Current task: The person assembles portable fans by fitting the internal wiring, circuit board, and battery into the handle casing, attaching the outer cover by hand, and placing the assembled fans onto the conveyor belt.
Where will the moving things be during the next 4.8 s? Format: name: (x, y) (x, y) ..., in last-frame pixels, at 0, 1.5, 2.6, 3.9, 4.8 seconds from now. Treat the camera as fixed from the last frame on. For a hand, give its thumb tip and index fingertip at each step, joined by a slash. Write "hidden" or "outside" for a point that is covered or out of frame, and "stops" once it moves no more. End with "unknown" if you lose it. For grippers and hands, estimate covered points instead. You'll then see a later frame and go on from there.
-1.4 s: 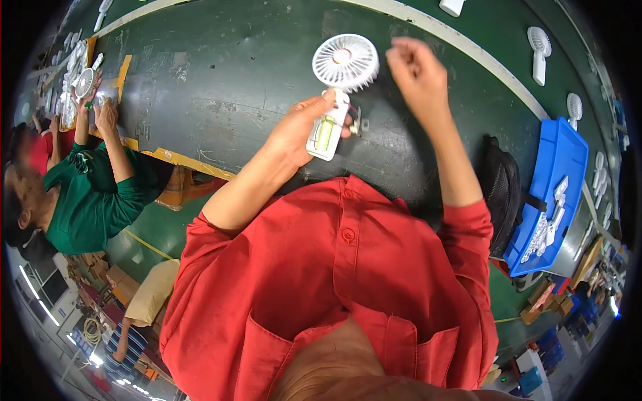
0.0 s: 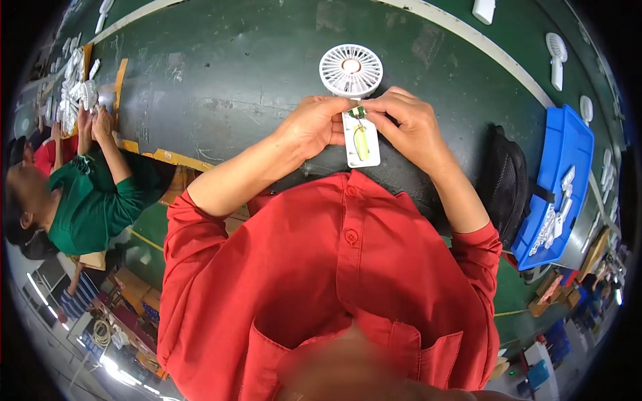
white portable fan: (355, 98) (356, 95) (349, 93) (342, 91) (359, 87)
left hand: (352, 102)/(362, 107) (350, 98)/(360, 106) (355, 101)/(361, 107) (349, 103)/(353, 107) (364, 94)/(369, 99)
right hand: (372, 115)/(367, 105) (374, 127)/(365, 116) (383, 118)/(380, 106) (563, 171)/(568, 173) (437, 151)/(443, 123)

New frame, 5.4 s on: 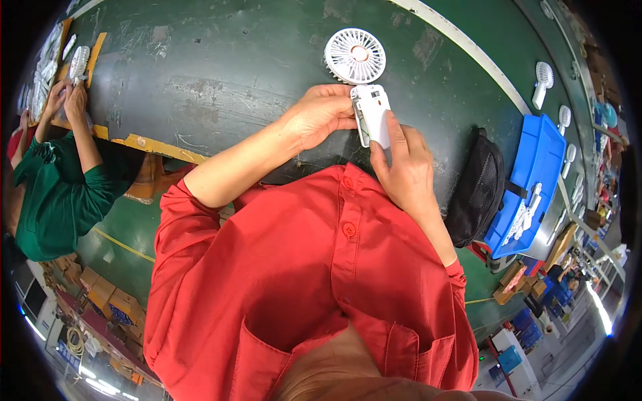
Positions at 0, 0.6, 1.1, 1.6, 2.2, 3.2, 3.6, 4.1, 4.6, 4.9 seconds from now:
white portable fan: (361, 83) (364, 86) (363, 86) (368, 101) (372, 95) (381, 69) outside outside (482, 6) (482, 6)
white plastic handle cover: (375, 114) (374, 116) (373, 115) (371, 140) (366, 132) (379, 104) (445, 16) (463, 2) (481, 21) (481, 21)
left hand: (360, 99)/(371, 97) (362, 108)/(376, 99) (372, 105)/(377, 99) (368, 129)/(379, 113) (377, 135)/(385, 110) (391, 102)/(397, 81) (384, 90)/(388, 72) (383, 98)/(389, 91) (402, 84)/(414, 76) unknown
right hand: (379, 146)/(391, 114) (373, 145)/(383, 113) (371, 146)/(380, 114) (377, 140)/(388, 133) (378, 126)/(378, 117) (396, 90)/(380, 83) (444, 16)/(444, 14) (454, 3)/outside (436, 7)/outside (443, 15)/(449, 6)

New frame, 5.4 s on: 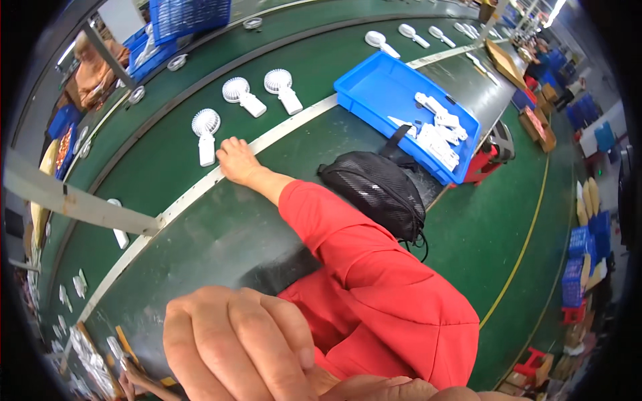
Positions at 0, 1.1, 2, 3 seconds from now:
left hand: outside (223, 381)/(210, 368) outside outside

